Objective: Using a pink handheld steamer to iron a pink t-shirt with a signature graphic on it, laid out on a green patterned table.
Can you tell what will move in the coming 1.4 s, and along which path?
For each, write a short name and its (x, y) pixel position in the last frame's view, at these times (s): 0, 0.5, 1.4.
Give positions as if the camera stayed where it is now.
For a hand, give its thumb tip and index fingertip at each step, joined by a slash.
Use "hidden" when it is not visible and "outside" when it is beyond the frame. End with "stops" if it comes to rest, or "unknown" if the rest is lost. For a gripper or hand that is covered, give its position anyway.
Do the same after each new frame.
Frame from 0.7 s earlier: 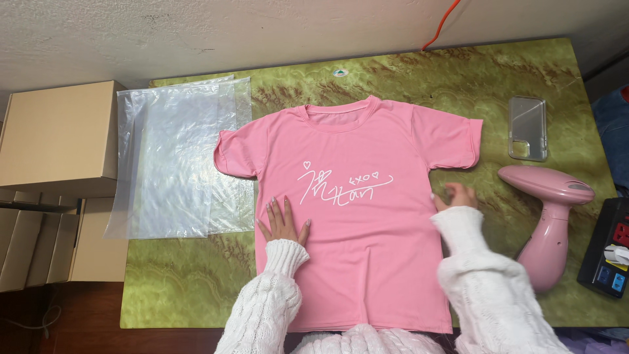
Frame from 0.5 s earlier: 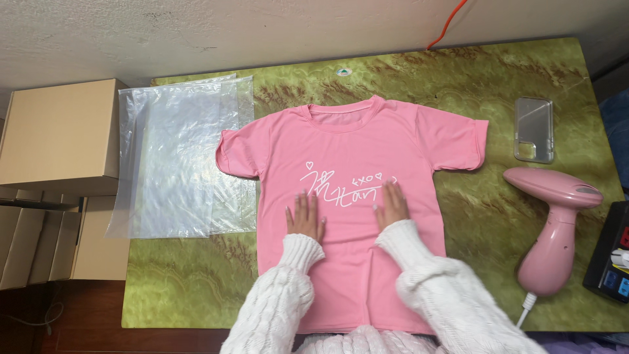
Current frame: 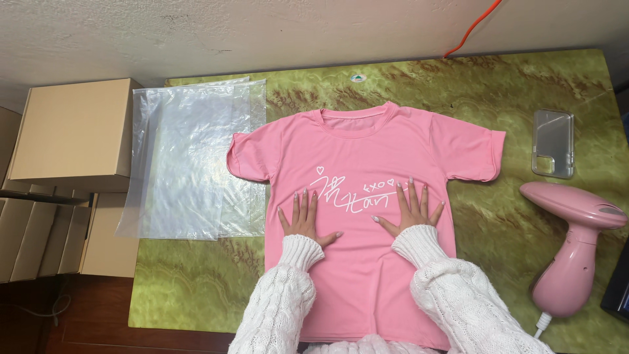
left hand: (341, 235)/(316, 194) (332, 235)/(305, 196) (320, 169)/(309, 147)
right hand: (375, 219)/(398, 186) (373, 228)/(397, 188) (385, 171)/(396, 150)

